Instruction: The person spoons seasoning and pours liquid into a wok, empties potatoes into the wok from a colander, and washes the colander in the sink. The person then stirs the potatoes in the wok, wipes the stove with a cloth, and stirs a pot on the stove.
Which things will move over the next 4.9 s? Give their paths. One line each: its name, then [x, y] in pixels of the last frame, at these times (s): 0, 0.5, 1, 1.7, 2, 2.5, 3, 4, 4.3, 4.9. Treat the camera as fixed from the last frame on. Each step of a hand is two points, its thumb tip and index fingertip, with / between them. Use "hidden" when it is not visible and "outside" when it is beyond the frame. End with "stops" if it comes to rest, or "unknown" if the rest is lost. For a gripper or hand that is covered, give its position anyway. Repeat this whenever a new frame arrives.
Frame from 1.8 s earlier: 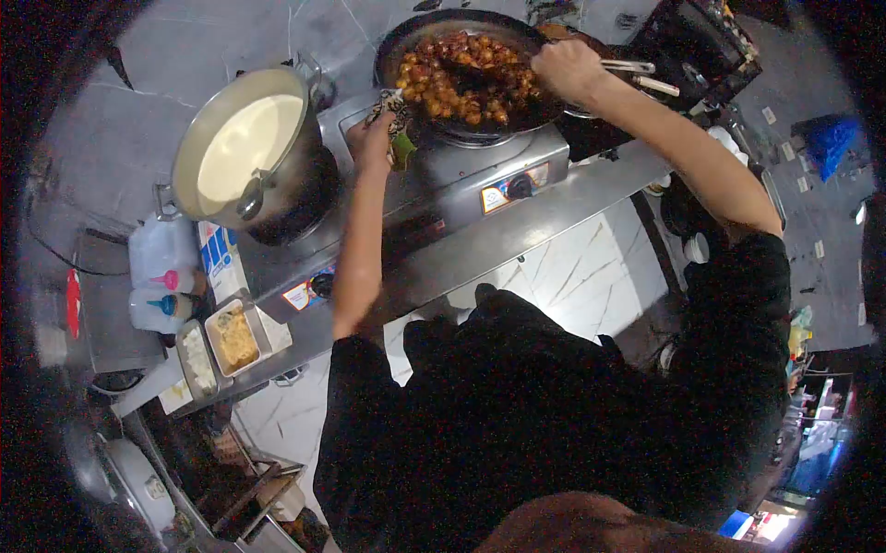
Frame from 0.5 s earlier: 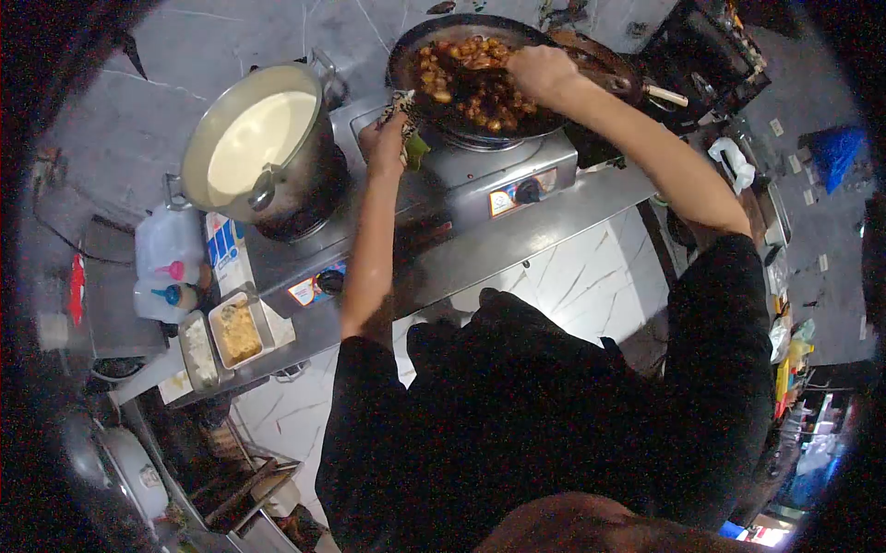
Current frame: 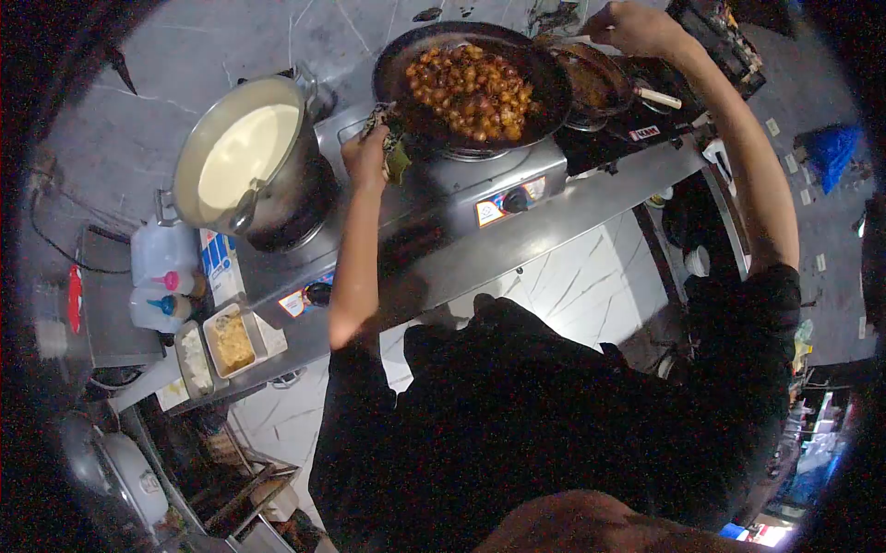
long-handled metal spatula: [592, 35] [593, 65] [580, 59] [591, 18] outside [522, 42] outside [561, 2] [576, 24] [556, 109]
patterned cloth with green patch: [389, 144] [385, 138] [409, 200] [483, 185] [408, 161] [392, 148] stops
left hand: [383, 126]/[385, 126] [382, 125]/[383, 125] [424, 202]/[403, 193] [494, 183]/[486, 185] [376, 144]/[386, 148] [378, 130]/[385, 138] [372, 130]/[378, 136] [371, 125]/[376, 136] [378, 124]/[381, 133] [379, 130]/[382, 134]
right hand: [607, 41]/[621, 36] [603, 49]/[600, 34] [598, 57]/[603, 42] [598, 23]/[592, 17] outside [539, 37]/[533, 34] outside [570, 9]/outside [588, 34]/[588, 21] [561, 99]/[572, 84]

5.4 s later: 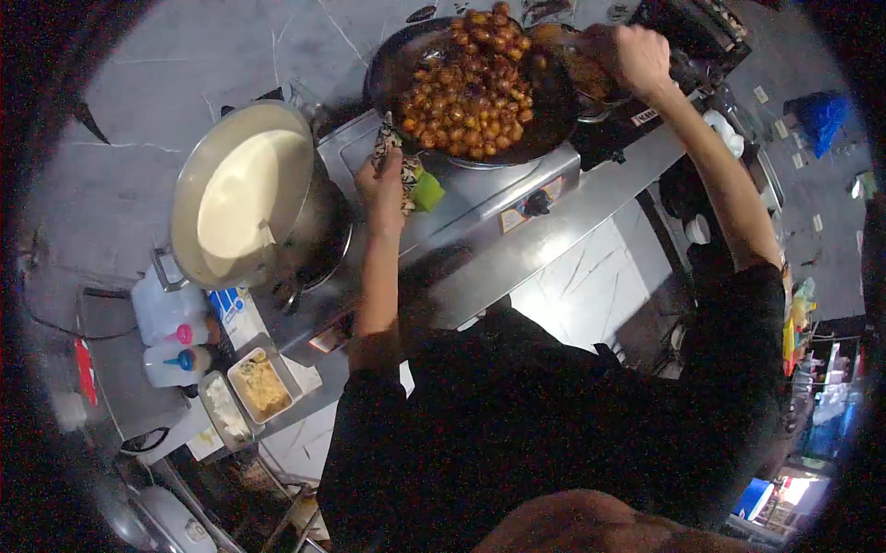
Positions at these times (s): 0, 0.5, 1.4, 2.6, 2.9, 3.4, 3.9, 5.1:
long-handled metal spatula: [588, 44] [603, 40] [592, 132] [624, 134] [624, 134] [624, 134] [624, 134] hidden
patterned cloth with green patch: [406, 171] [401, 170] [396, 177] [471, 254] [404, 201] [461, 200] [428, 316] [354, 360]
metal ladle with black handle: [277, 263] [277, 263] [277, 263] [277, 263] [277, 263] [277, 263] [277, 263] [211, 247]
left hand: [395, 150]/[399, 154] [392, 147]/[394, 148] [387, 157]/[390, 162] [491, 277]/[484, 254] [428, 191]/[409, 171] [488, 193]/[480, 179] [442, 328]/[437, 309] [358, 429]/[343, 418]
right hand: [615, 46]/[618, 44] [609, 47]/[611, 36] [604, 131]/[606, 121] [624, 345]/[619, 333] [607, 337]/[603, 326] [598, 354]/[592, 344] [609, 337]/[600, 326] [250, 221]/[252, 201]

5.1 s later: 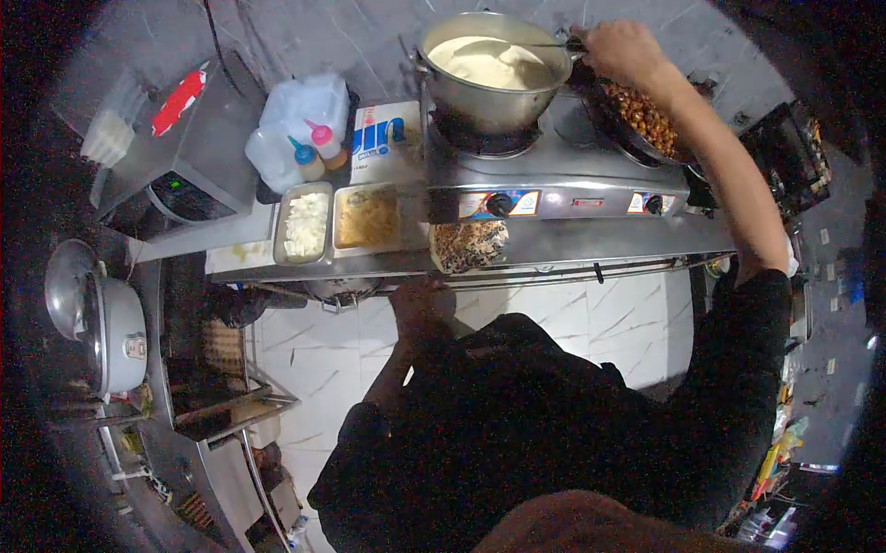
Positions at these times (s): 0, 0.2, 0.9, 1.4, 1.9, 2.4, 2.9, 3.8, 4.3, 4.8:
metal ladle with black handle: [543, 46] [554, 31] [552, 65] [505, 33] [545, 55] [570, 65] [516, 33] [544, 64] [519, 40] [562, 61]
left hand: [440, 304]/[434, 285] [419, 309]/[413, 292] [397, 372]/[389, 360] [395, 371]/[385, 362] [397, 371]/[391, 363] [409, 362]/[407, 355] [402, 377]/[399, 372] [407, 368]/[406, 363] [403, 377]/[400, 371] [442, 305]/[437, 301]
right hand: [594, 52]/[592, 48] [638, 37]/[634, 26] [586, 49]/[567, 44] [528, 28]/[526, 17] [565, 46]/[571, 37] [600, 48]/[598, 45] [522, 22]/[525, 18] [565, 55]/[553, 39] [520, 22]/[521, 17] [588, 49]/[591, 45]

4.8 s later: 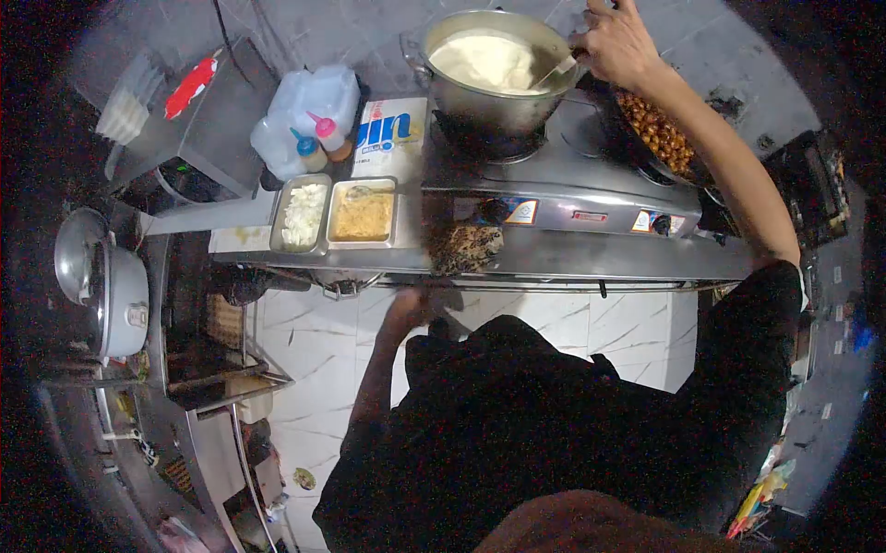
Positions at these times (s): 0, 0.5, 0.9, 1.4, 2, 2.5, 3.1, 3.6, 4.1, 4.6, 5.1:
metal ladle with black handle: [559, 66] [492, 43] [539, 49] [513, 63] [531, 44] [542, 67] [517, 41] [564, 53] [507, 54] [551, 47] [515, 62]
left hand: [428, 307]/[424, 302] [453, 130]/[475, 86] [452, 126]/[467, 84] [460, 131]/[478, 92] stops
right hand: [589, 53]/[594, 50] [518, 28]/[525, 26] [559, 30]/[567, 29] [539, 44]/[546, 41] [537, 34]/[545, 29] [564, 53]/[574, 50] [531, 32]/[538, 29] [597, 43]/[599, 39] [543, 39]/[550, 34] [573, 38]/[584, 34] [552, 52]/[558, 47]

